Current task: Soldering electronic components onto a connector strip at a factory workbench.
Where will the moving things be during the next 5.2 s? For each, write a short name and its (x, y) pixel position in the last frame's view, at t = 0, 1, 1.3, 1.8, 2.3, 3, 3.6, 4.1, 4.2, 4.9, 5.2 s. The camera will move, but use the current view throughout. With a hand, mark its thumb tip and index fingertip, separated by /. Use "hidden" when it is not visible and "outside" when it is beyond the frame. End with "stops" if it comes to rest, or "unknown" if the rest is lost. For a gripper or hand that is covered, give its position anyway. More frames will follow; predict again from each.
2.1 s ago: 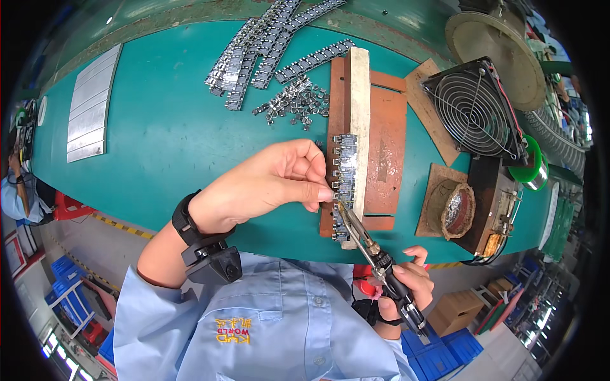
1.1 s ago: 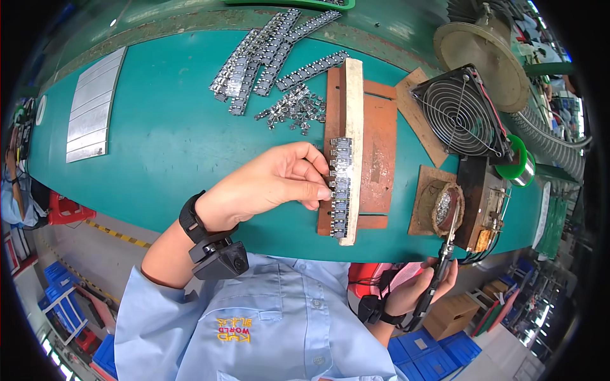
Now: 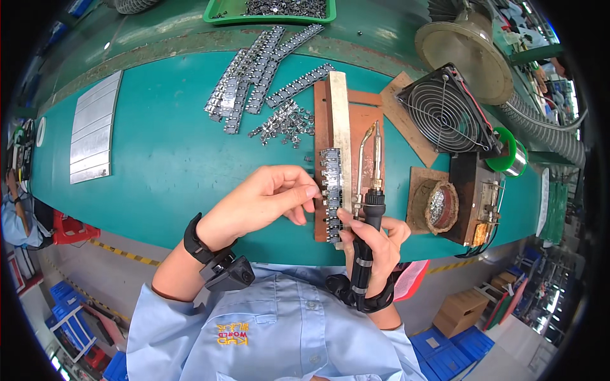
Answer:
black soldering iron with solder feed tube: (374, 205) (402, 227) (401, 226) (401, 226) (398, 225) (390, 263) (374, 265) (373, 263) (373, 263) (374, 266) (397, 252)
small metal connector: hidden (307, 153) (311, 175) (321, 209) stops
left hand: (318, 191)/(316, 201) (294, 159)/(298, 151) (294, 181)/(296, 175) (316, 211)/(315, 192) (315, 211)/(315, 188) (318, 211)/(316, 193) unknown
right hand: (343, 231)/(355, 223) (390, 261)/(409, 224) (391, 259)/(411, 224) (388, 259)/(408, 226) (384, 260)/(406, 226) (385, 295)/(405, 263) (368, 294)/(382, 268) (370, 296)/(384, 266) (371, 296)/(384, 266) (372, 296)/(384, 267) (386, 282)/(400, 251)

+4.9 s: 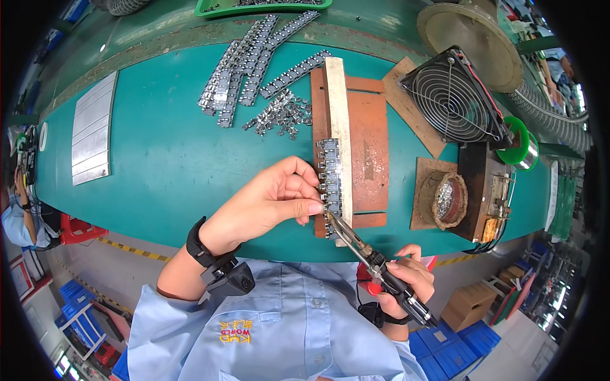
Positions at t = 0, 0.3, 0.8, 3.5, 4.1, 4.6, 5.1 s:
black soldering iron with solder feed tube: (377, 264) (402, 249) (403, 226) (377, 266) (446, 265) (428, 243) (408, 221)
left hand: (319, 206)/(316, 187) (319, 207)/(315, 188) (309, 205)/(306, 187) (321, 209)/(319, 216) (320, 208)/(319, 215) (319, 208)/(316, 215) (236, 141)/(232, 133)
right hand: (375, 296)/(388, 265) (390, 281)/(406, 248) (401, 257)/(412, 227) (371, 300)/(386, 267) (418, 289)/(439, 271) (412, 261)/(435, 244) (390, 244)/(416, 226)

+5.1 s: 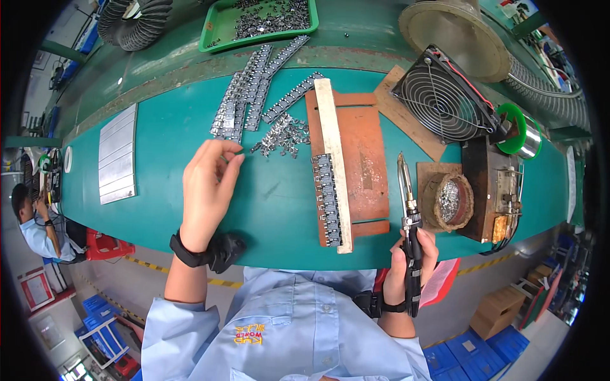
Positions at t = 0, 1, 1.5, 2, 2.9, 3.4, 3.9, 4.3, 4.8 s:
black soldering iron with solder feed tube: (412, 227) (413, 229) (415, 229) (416, 234) (377, 275) (380, 276) (376, 277) (443, 262) (434, 253)
left hand: (245, 163)/(241, 155) (308, 228)/(308, 218) (315, 227)/(311, 211) (314, 225)/(310, 214) (321, 226)/(305, 217) (322, 225)/(301, 218) (322, 226)/(301, 219) (320, 224)/(300, 220) (319, 224)/(308, 219)
right hand: (396, 250)/(420, 230) (397, 254)/(420, 232) (397, 257)/(422, 235) (403, 269)/(423, 241) (375, 311)/(390, 277) (378, 309)/(392, 279) (376, 312)/(390, 278) (409, 283)/(440, 267) (414, 273)/(446, 254)

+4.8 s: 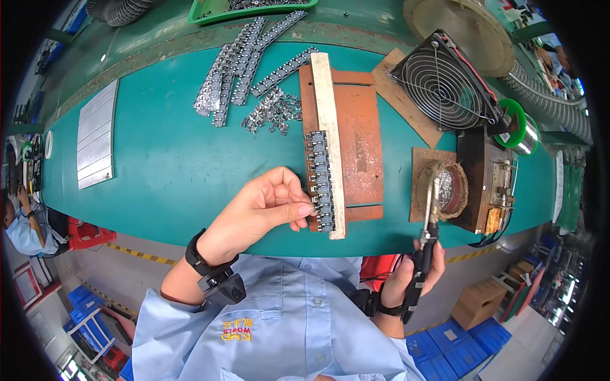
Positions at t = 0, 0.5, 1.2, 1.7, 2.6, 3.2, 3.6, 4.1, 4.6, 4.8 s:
black soldering iron with solder feed tube: (427, 242) (405, 213) (403, 214) (404, 215) (400, 215) (400, 214) (399, 214) (397, 213) (356, 199) (353, 200)
small metal connector: hidden hidden (273, 200) (297, 227) (313, 220) (311, 220) (310, 220) (300, 222) (312, 240) (308, 245)
left hand: (311, 208)/(299, 202) (235, 136)/(235, 126) (263, 207)/(263, 190) (289, 225)/(291, 217) (308, 220)/(296, 209) (307, 219)/(296, 211) (305, 219)/(295, 210) (296, 225)/(294, 213) (297, 240)/(302, 233) (294, 243)/(297, 237)
right hand: (407, 261)/(439, 243) (387, 241)/(412, 216) (388, 239)/(412, 215) (387, 241)/(412, 216) (381, 244)/(410, 217) (381, 245)/(409, 217) unknown

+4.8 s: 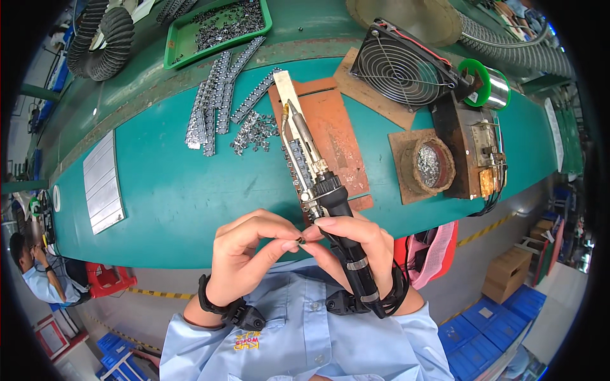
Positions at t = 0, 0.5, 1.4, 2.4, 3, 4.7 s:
black soldering iron with solder feed tube: (331, 192) (333, 193) (344, 192) (332, 195) (386, 185) (371, 260)
small metal connector: (300, 241) (303, 239) (311, 240) (309, 238) (304, 220) (307, 217)
left hand: (289, 242)/(290, 236) (294, 245)/(296, 237) (301, 245)/(300, 236) (300, 246)/(301, 237) (295, 219)/(298, 225) (306, 220)/(310, 226)
right hand: (308, 245)/(323, 219) (312, 243)/(327, 220) (317, 242)/(335, 219) (322, 244)/(330, 218) (365, 216)/(382, 195) (373, 291)/(381, 260)

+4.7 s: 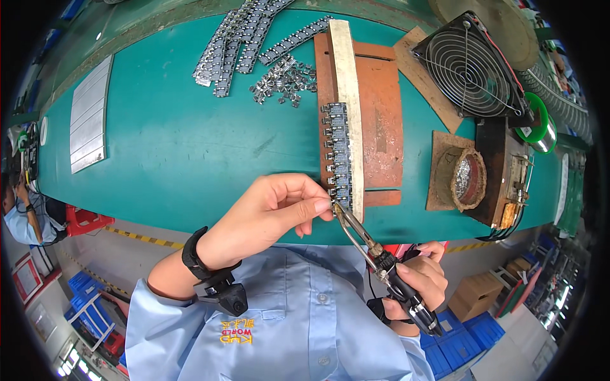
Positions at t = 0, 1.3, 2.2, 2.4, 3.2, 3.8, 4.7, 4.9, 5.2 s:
black soldering iron with solder feed tube: (385, 264) (383, 267) (429, 225) (426, 208) (427, 204) (426, 204) (426, 204) (429, 213) (409, 262)
small metal connector: hidden hidden hidden hidden (305, 201) (327, 212) stops
right hand: (377, 297)/(396, 268) (379, 307)/(396, 272) (412, 253)/(443, 231) (411, 243)/(436, 216) (410, 231)/(436, 210) (410, 234)/(436, 212) (410, 238)/(435, 213) (417, 250)/(440, 222) (398, 297)/(428, 269)

